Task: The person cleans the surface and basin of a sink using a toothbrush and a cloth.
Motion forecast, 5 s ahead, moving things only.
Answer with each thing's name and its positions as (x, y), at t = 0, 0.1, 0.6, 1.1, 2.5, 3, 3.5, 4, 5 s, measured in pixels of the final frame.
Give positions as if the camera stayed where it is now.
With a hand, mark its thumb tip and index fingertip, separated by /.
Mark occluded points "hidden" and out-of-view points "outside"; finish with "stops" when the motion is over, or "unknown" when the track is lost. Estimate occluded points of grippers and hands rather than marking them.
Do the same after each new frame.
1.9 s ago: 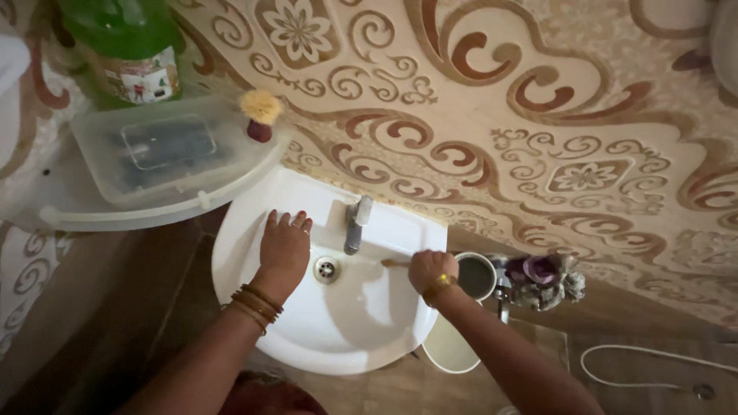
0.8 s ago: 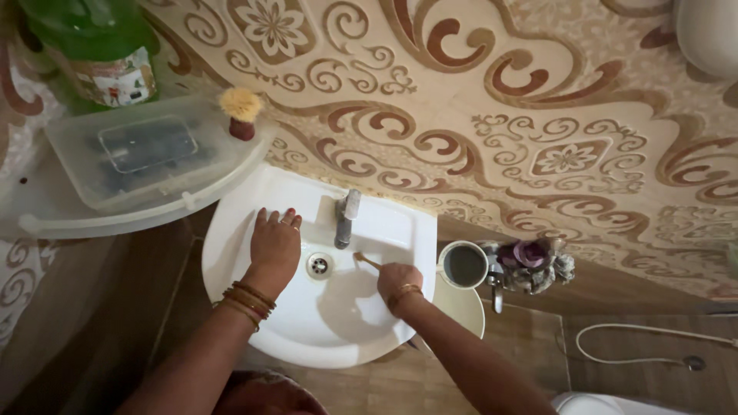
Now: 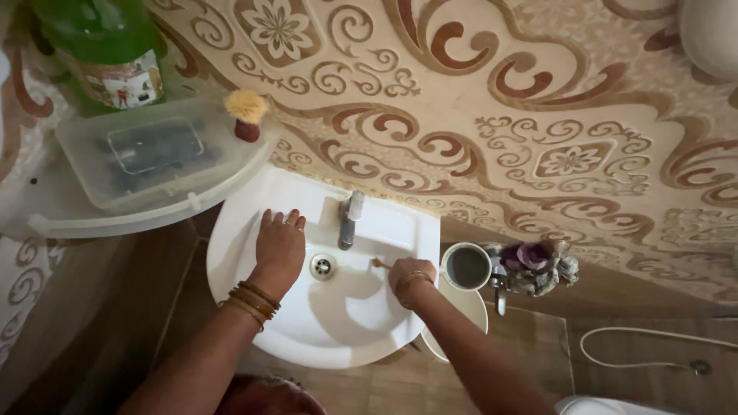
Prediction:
orange toothbrush: (387, 266) (385, 265) (367, 263) (356, 263) (332, 265) (311, 285) (303, 300) (341, 304) (309, 327)
left hand: (294, 234)/(300, 216) (294, 236)/(299, 217) (293, 233)/(300, 217) (291, 231)/(295, 223) (291, 229)/(295, 224) (290, 227)/(293, 228) (290, 227)/(290, 230) (290, 228)/(293, 227) (292, 228)/(295, 227)
right hand: (398, 278)/(402, 282) (395, 275)/(398, 278) (376, 273)/(385, 279) (364, 267)/(365, 273) (341, 267)/(352, 280) (314, 289)/(311, 293) (299, 299)/(313, 307) (343, 313)/(365, 325) (323, 322)/(337, 332)

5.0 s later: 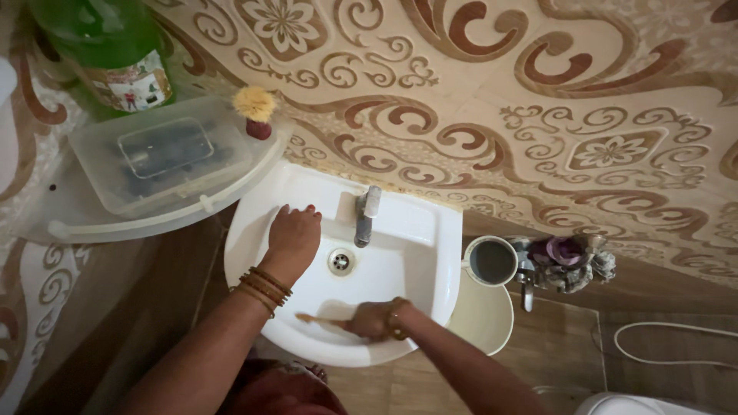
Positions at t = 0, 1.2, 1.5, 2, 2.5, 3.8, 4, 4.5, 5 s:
orange toothbrush: (330, 322) (394, 266) (478, 244) (410, 231) (428, 237) (464, 268) (463, 256) (471, 290) (468, 252)
right hand: (344, 318)/(358, 327) (411, 277)/(417, 283) (484, 258)/(484, 263) (415, 245)/(411, 251) (416, 255)/(412, 254) (475, 277)/(478, 280) (476, 266)/(478, 273) (483, 296)/(483, 300) (478, 266)/(483, 275)

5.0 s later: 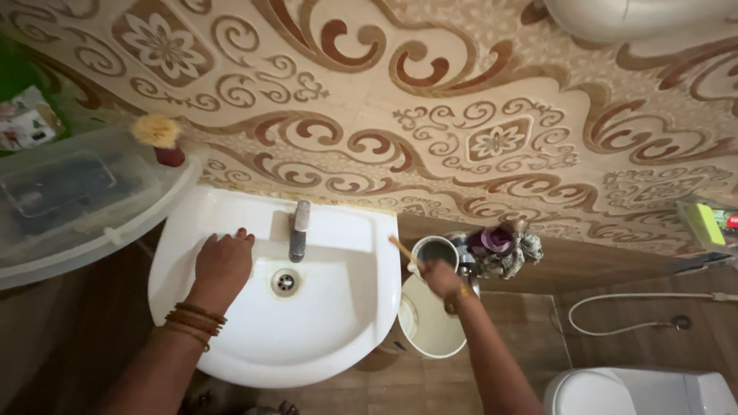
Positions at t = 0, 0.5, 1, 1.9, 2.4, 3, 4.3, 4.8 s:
orange toothbrush: (409, 255) (395, 236) (406, 267) (327, 229) (320, 226) (324, 242) (294, 265) (312, 259)
right hand: (419, 267)/(426, 274) (409, 243)/(412, 249) (417, 275)/(423, 280) (339, 239)/(345, 254) (329, 231)/(338, 248) (331, 255)/(340, 272) (306, 267)/(324, 278) (318, 263)/(333, 279)

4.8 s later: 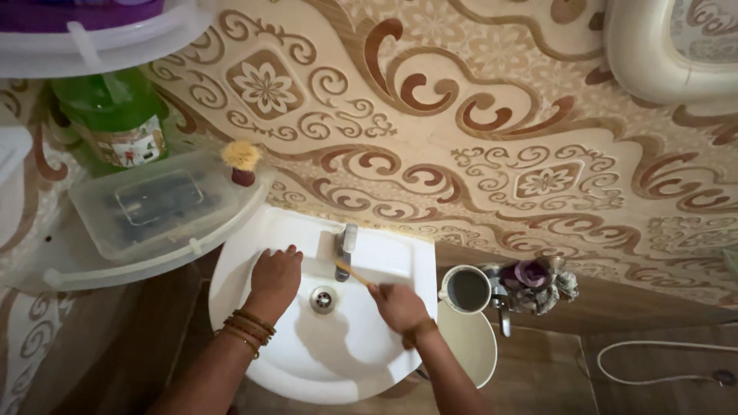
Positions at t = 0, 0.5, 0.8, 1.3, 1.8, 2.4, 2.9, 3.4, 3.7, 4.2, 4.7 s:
orange toothbrush: (360, 278) (364, 293) (352, 299) (401, 274) (414, 239) stops
grey plastic mug with white rim: (467, 289) (467, 289) (467, 289) (467, 289) (467, 289) (465, 282) (487, 286) (476, 311) (399, 303) (385, 329) (366, 345)
left hand: (292, 264)/(296, 260) (293, 261)/(294, 263) (295, 261)/(295, 265) (294, 261)/(297, 262) (294, 260)/(291, 260) (277, 268)/(287, 258) (289, 265)/(295, 257) (306, 257)/(305, 261) (336, 263)/(351, 232) (338, 292)/(352, 279) (317, 305)/(323, 301)
right hand: (367, 282)/(378, 300) (372, 300)/(379, 317) (364, 295)/(370, 306) (408, 283)/(416, 292) (420, 242)/(425, 243) (473, 300)/(470, 294) (499, 307)/(493, 303) (496, 316)/(496, 309) (408, 294)/(396, 283) (392, 322)/(385, 315) (369, 324)/(364, 321)

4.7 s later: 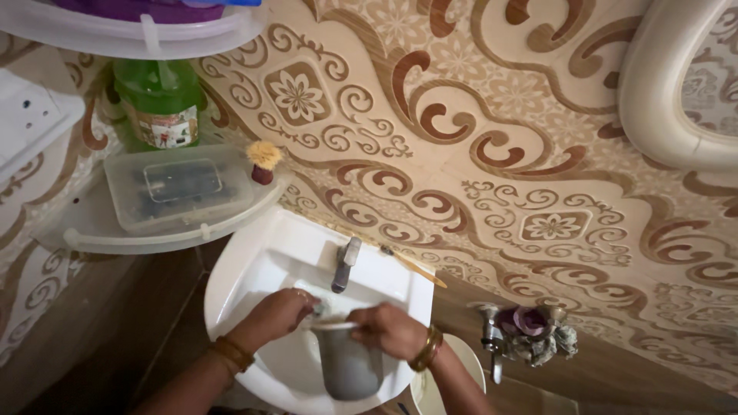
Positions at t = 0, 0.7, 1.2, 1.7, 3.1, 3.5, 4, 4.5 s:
grey plastic mug with white rim: (349, 356) (375, 352) (493, 351) (495, 342) (325, 303) (326, 311) stops
left hand: (309, 311)/(316, 308) (302, 310)/(309, 301) (291, 310)/(281, 300) (328, 297)/(320, 280) (381, 335)/(378, 319) (393, 293)/(391, 287) (363, 243)/(362, 234) (351, 247)/(366, 246)
right hand: (356, 336)/(351, 333) (382, 335)/(380, 324) (516, 357)/(520, 336) (522, 367)/(525, 358) (328, 348)/(314, 326) (321, 339)/(328, 327) (354, 270)/(359, 268) (342, 256)/(353, 261)

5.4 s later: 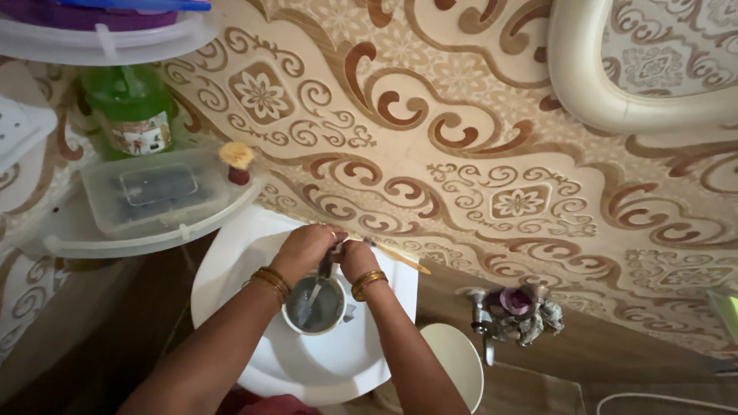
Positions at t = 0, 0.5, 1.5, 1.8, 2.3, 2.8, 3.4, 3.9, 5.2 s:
left hand: (341, 237)/(339, 242) (342, 240)/(343, 240) (344, 237)/(343, 237) (333, 231)/(350, 229) (334, 251)/(343, 241) (334, 251)/(340, 242) (328, 253)/(342, 245) (325, 254)/(341, 245) (317, 255)/(341, 243)
right hand: (334, 255)/(344, 258) (336, 256)/(344, 259) (338, 253)/(345, 258) (337, 255)/(345, 262) (349, 256)/(344, 258) stops

